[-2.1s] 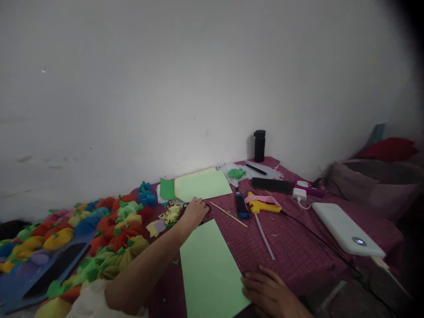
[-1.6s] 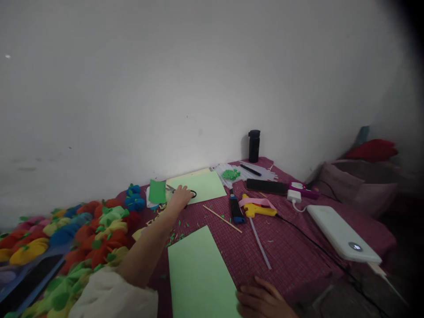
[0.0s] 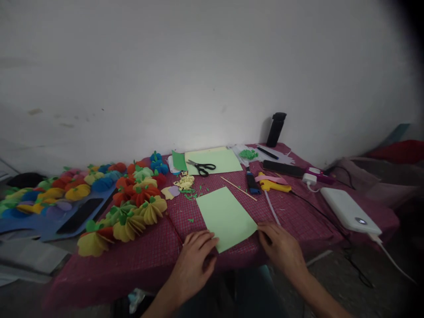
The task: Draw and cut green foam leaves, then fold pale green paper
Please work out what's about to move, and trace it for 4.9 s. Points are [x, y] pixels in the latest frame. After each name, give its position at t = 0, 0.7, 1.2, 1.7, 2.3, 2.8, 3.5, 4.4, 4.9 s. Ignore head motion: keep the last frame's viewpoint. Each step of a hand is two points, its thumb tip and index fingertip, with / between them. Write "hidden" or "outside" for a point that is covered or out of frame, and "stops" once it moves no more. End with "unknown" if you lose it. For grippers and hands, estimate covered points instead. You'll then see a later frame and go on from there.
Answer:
left hand: [212, 258]/[221, 242] [214, 241]/[222, 240] [211, 243]/[221, 234] [213, 236]/[220, 234] [213, 235]/[219, 234] [214, 236]/[220, 234] [209, 220]/[215, 215] [211, 221]/[213, 203] [205, 220]/[207, 203]
right hand: [263, 234]/[256, 231] [239, 244]/[230, 231] [227, 239]/[224, 235] [228, 241]/[224, 235] [229, 241]/[224, 236] [229, 240]/[224, 237] [230, 238]/[224, 238] [235, 230]/[229, 230] [240, 224]/[236, 227]

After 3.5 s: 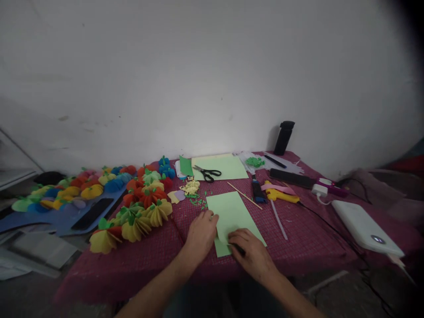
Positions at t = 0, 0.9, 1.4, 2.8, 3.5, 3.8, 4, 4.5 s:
left hand: [212, 226]/[219, 221] [214, 227]/[217, 209] [208, 225]/[211, 208] [206, 189]/[213, 184] [253, 221]/[249, 202] [248, 207]/[241, 191] stops
right hand: [233, 245]/[227, 245] [238, 238]/[232, 237] [243, 232]/[240, 234] [237, 245]/[234, 253] [258, 252]/[249, 235] [265, 270]/[254, 244] [272, 268]/[262, 246] [264, 278]/[257, 247]

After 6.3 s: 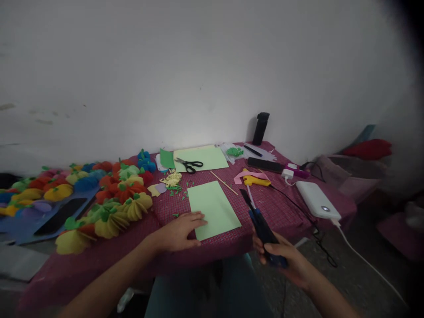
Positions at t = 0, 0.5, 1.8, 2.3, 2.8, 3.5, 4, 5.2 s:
blue and black utility knife: [263, 230] [245, 236] [217, 214] [218, 211] [232, 213] [240, 244] [252, 243] [261, 241]
left hand: [200, 246]/[208, 223] [197, 244]/[208, 222] [198, 225]/[206, 219] [200, 217]/[197, 227] [204, 214]/[191, 221] [204, 217]/[198, 229] [231, 218]/[231, 205] [238, 228]/[236, 207]
right hand: [263, 245]/[255, 235] [238, 251]/[230, 237] [221, 223]/[219, 218] [221, 223]/[219, 216] [230, 226]/[229, 215] [252, 258]/[238, 238] [261, 254]/[251, 235] [271, 252]/[260, 233]

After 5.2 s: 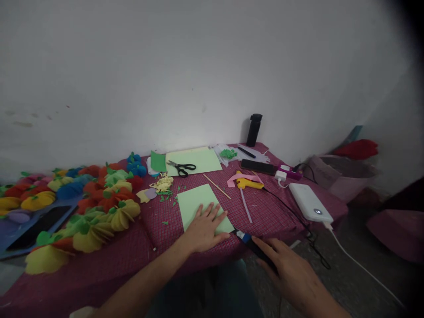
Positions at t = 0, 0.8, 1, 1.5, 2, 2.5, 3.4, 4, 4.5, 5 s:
pale green paper sheet: [203, 213] [203, 211] [204, 212] [203, 212] [203, 212] [203, 212] [193, 226] stops
blue and black utility knife: [254, 247] [251, 242] [253, 241] [246, 234] [249, 233] [248, 233] [233, 252] [232, 247] [234, 244] [236, 239]
right hand: [263, 260]/[252, 239] [258, 251]/[249, 234] [260, 251]/[250, 233] [253, 243]/[244, 227] [257, 241]/[247, 225] [253, 241]/[245, 226] [247, 269]/[235, 248] [242, 261]/[233, 242] [243, 254]/[234, 237] [242, 247]/[233, 231]

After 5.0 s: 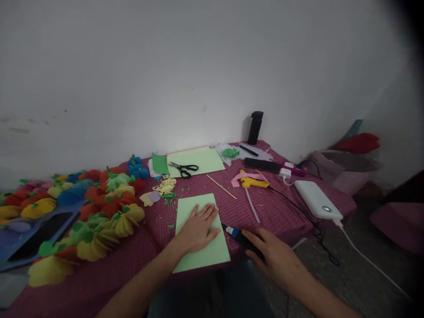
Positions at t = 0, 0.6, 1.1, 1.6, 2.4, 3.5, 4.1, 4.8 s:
blue and black utility knife: [244, 241] [240, 237] [241, 234] [240, 228] [233, 220] [231, 213] [229, 208] [233, 197]
right hand: [251, 249]/[241, 233] [249, 246]/[239, 231] [248, 242]/[240, 228] [244, 235]/[237, 221] [238, 227]/[233, 214] [235, 217]/[231, 206] [233, 213]/[229, 202] [236, 204]/[234, 193]

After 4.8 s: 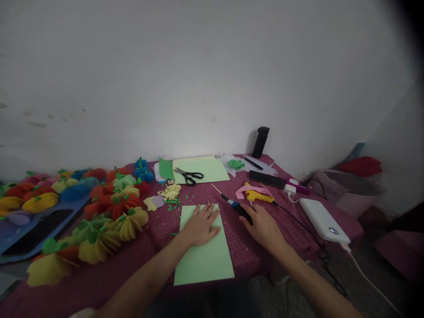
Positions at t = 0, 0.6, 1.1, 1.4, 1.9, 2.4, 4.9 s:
pale green paper sheet: [203, 243] [205, 242] [202, 236] [198, 224] [206, 219] [204, 200] [206, 214]
blue and black utility knife: [240, 209] [232, 190] stops
left hand: [220, 229]/[220, 211] [200, 287]/[207, 246] [189, 267]/[198, 260] [187, 257]/[194, 245] [186, 234]/[186, 214] [184, 190]/[185, 199] unknown
right hand: [242, 216]/[240, 206] [232, 194]/[235, 190] [219, 207]/[218, 202] [216, 204]/[220, 212] [218, 200]/[216, 195] [228, 186]/[225, 186] [224, 202]/[225, 206]

